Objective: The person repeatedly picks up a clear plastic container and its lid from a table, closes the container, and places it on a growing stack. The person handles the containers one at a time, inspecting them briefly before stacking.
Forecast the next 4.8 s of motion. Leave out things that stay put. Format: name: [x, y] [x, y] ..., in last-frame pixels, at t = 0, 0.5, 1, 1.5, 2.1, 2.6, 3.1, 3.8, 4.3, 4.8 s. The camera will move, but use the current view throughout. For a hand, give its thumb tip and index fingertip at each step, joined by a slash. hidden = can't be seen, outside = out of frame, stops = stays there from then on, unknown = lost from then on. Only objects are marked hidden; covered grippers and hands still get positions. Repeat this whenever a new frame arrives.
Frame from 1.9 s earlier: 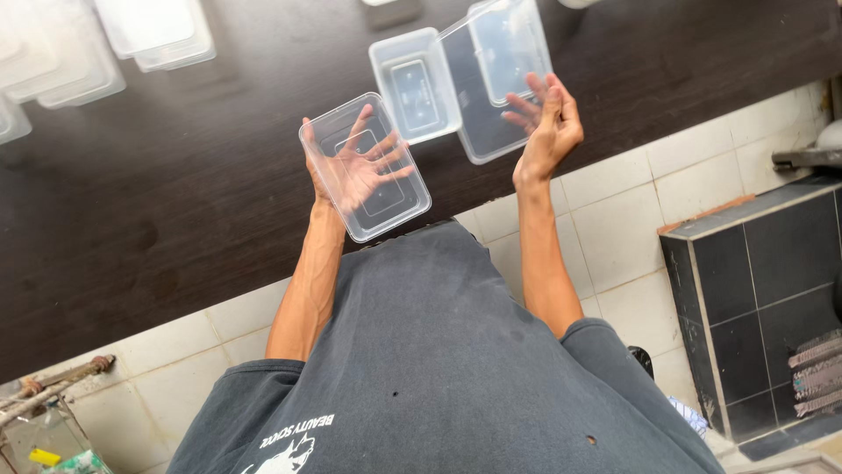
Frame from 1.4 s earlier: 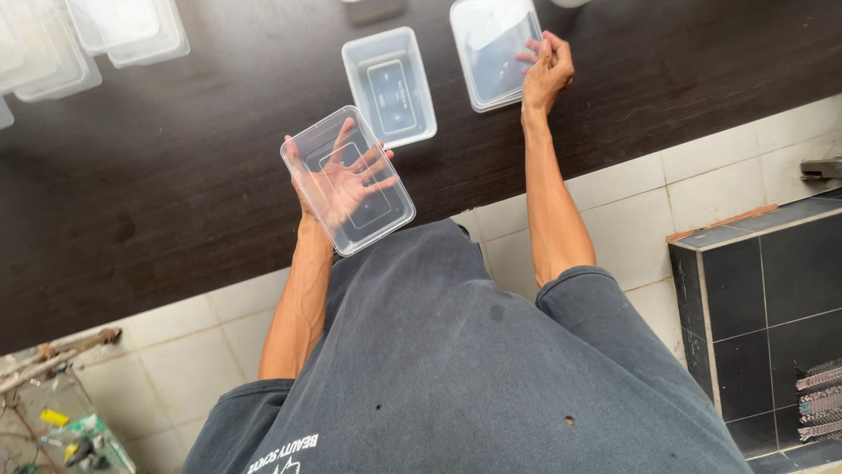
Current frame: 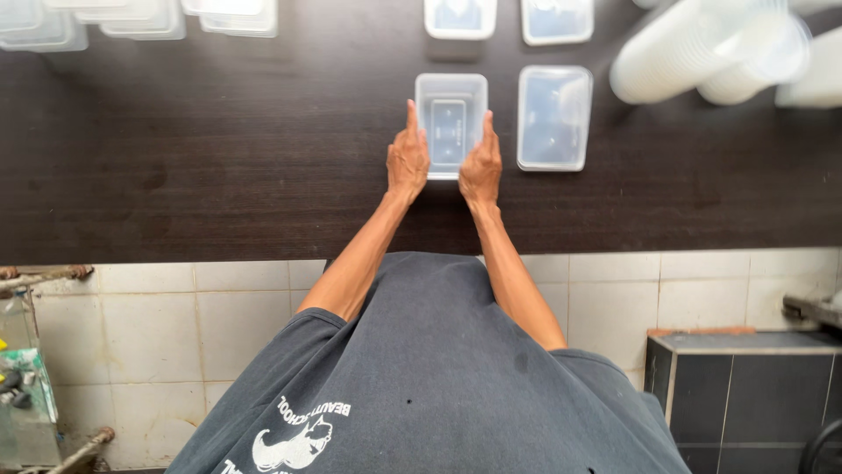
clear plastic container: [450, 125] [277, 128] stops
clear plastic container: [229, 9] [229, 9] [229, 9] outside [219, 9] [262, 80] [238, 97] [237, 84] [238, 105] [244, 107]
clear plastic lid: [226, 5] [226, 5] [226, 5] outside outside [257, 60] [231, 76] [237, 73] [230, 85] [235, 86]
left hand: [423, 132]/[404, 101] [303, 117]/[284, 92] [195, 64]/[189, 10] [198, 48]/[193, 15] [187, 95]/[129, 40] [200, 118]/[164, 75] [218, 132]/[183, 82] [200, 139]/[147, 53] [208, 139]/[133, 61] [212, 138]/[133, 65]
right hand: [479, 145]/[491, 114] [415, 91]/[418, 60] outside outside [245, 8]/outside [292, 91]/[276, 43] [222, 133]/[147, 62] [194, 84]/outside [220, 128]/[177, 75] [219, 129]/[183, 85]

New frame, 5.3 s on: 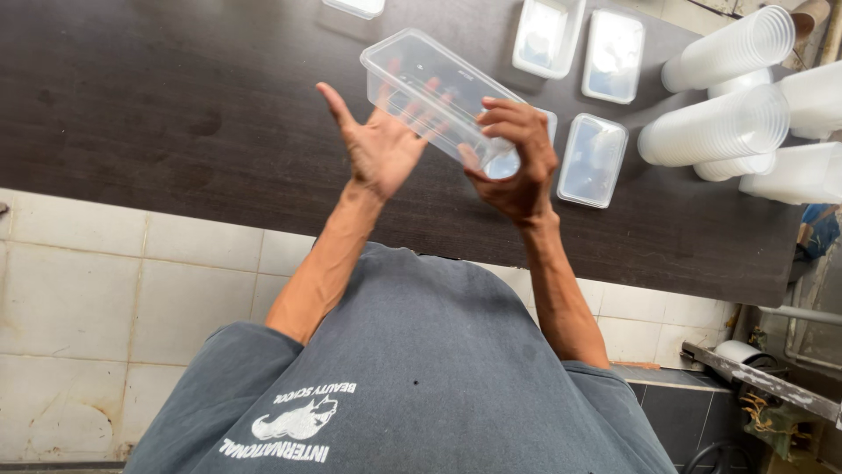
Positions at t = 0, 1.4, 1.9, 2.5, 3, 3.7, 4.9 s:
clear plastic container: [438, 105] [418, 106] [414, 117] [458, 148] [532, 170] [542, 196] [566, 156]
clear plastic lid: [445, 91] [432, 103] [417, 113] [465, 138] [612, 182] [592, 161] [601, 161]
left hand: [317, 99]/[391, 69] [417, 139]/[389, 53] [333, 89]/[403, 57] [402, 96]/[464, 90] [500, 111]/[546, 132] [509, 140]/[548, 154] [526, 154]/[536, 116]
right hand: [461, 149]/[484, 130] [441, 141]/[439, 100] [389, 216]/[387, 171] [486, 190]/[496, 164] [653, 213]/[652, 205] [623, 184]/[624, 181] [569, 178]/[589, 153]

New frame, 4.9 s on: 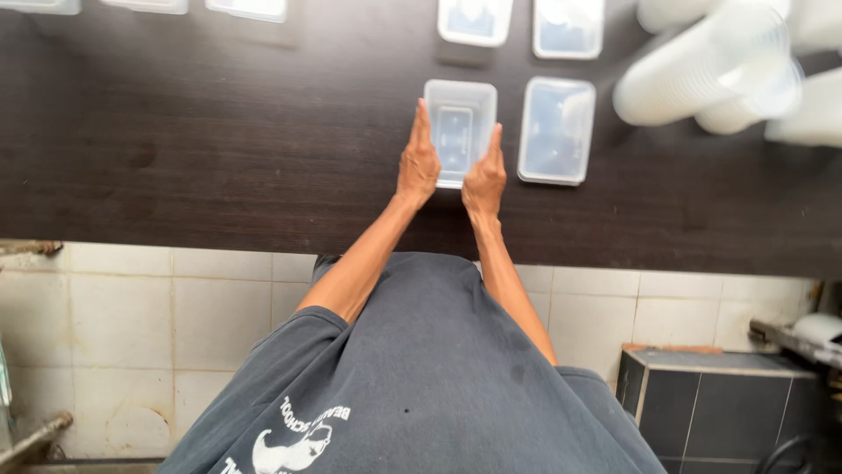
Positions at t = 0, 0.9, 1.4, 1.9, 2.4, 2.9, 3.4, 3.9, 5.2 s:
clear plastic container: [459, 132] [369, 110] stops
clear plastic container: [247, 9] [247, 9] outside [233, 25] [253, 69] [254, 96] [254, 110] [261, 104] [254, 83]
clear plastic lid: [247, 7] [247, 7] outside [229, 16] [249, 56] [250, 77] [250, 89] [255, 86] [243, 68]
left hand: [425, 137]/[415, 93] [185, 42]/[151, 14] [196, 42]/[157, 6] [191, 55]/[145, 17] [202, 96]/[164, 62] [198, 128]/[159, 91] [177, 143]/[151, 100] [190, 135]/[155, 87] [201, 131]/[167, 69]
right hand: [483, 155]/[500, 124] outside outside [212, 14]/outside [232, 71]/[205, 35] [256, 96]/[242, 56] [267, 120]/[267, 76] [269, 143]/[299, 100] [199, 95]/[193, 5]

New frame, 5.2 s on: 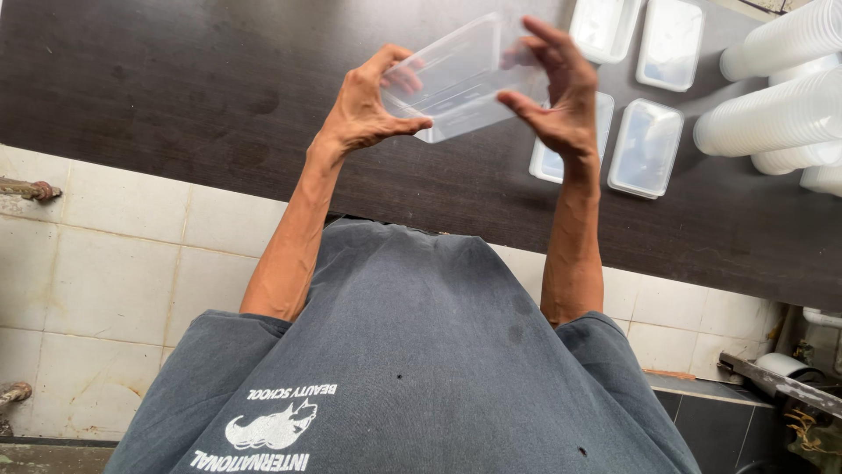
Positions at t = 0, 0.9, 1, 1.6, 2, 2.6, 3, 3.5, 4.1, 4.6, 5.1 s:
clear plastic container: [458, 83] [454, 104] [453, 100] [412, 115] [395, 109] [383, 75] [368, 68] [392, 91] [364, 95] [399, 139] [491, 161]
clear plastic lid: [450, 66] [455, 82] [456, 77] [416, 110] [400, 105] [401, 73] [385, 66] [396, 88] [367, 94] [505, 120] [571, 199]
left hand: [436, 127]/[419, 60] [406, 121]/[396, 68] [401, 118]/[391, 60] [337, 73]/[401, 61] [324, 67]/[387, 36] [376, 89]/[377, 35] [351, 95]/[350, 41] [322, 93]/[346, 37] [291, 58]/[347, 22] [356, 67]/[416, 79] [486, 94]/[518, 117]
right hand: [491, 102]/[524, 19] [500, 132]/[514, 92] [497, 134]/[514, 94] [421, 165]/[419, 148] [414, 178]/[403, 168] [383, 101]/[396, 52] [376, 98]/[377, 52] [334, 101]/[348, 52] [341, 191]/[337, 147] [595, 164]/[573, 135] [611, 234]/[603, 225]

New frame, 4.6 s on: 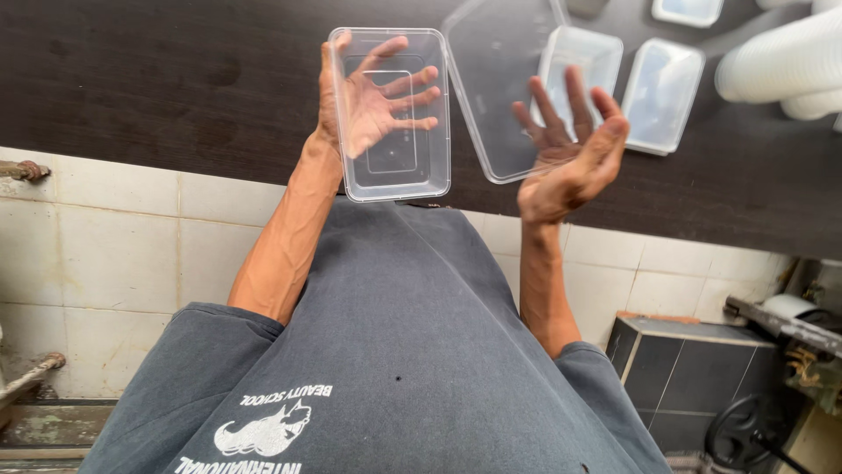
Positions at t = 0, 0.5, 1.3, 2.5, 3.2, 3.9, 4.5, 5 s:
clear plastic container: [391, 115] [541, 124] [594, 137] [623, 122] [606, 93] [574, 94] [530, 73] [530, 73]
clear plastic lid: [510, 82] [601, 158] [639, 110] [660, 93] stops
left hand: [331, 37]/[405, 40] [488, 49]/[532, 71] [531, 62]/[568, 82] [552, 53]/[585, 66] [544, 103]/[543, 57] [541, 93]/[534, 47] outside outside
right hand: [617, 130]/[593, 94] [645, 198]/[637, 186] [687, 121]/[687, 119] [632, 142]/[623, 115] [598, 120]/[626, 86] [590, 119]/[616, 91] outside unknown

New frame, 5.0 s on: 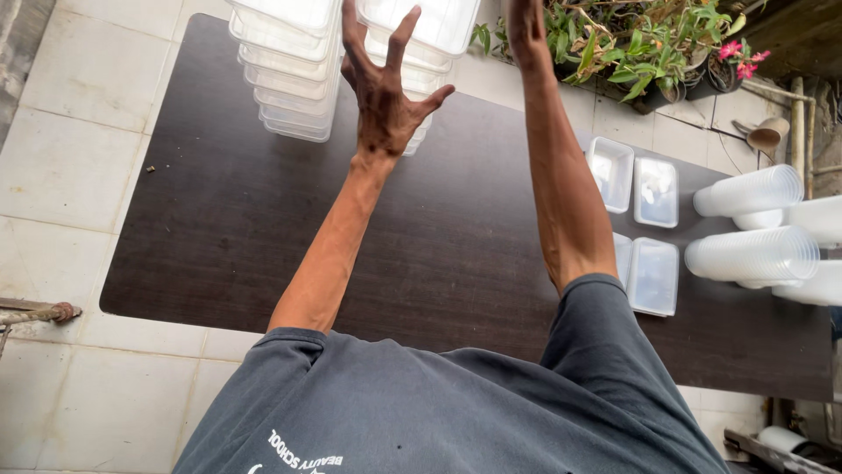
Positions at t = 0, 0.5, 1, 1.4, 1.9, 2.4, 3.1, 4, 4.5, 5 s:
clear plastic container with lid: [418, 18] [524, 108] [542, 210] [545, 214] [550, 233] [567, 254] [584, 246] [574, 232] [491, 234] [496, 226]
left hand: [456, 92]/[411, 20] [476, 122]/[460, 84] [499, 231]/[490, 181] [509, 246]/[488, 188] [531, 260]/[521, 221] [538, 269]/[532, 228] [522, 259]/[513, 204] [501, 230]/[472, 179] [435, 212]/[473, 179] [475, 226]/[460, 169]

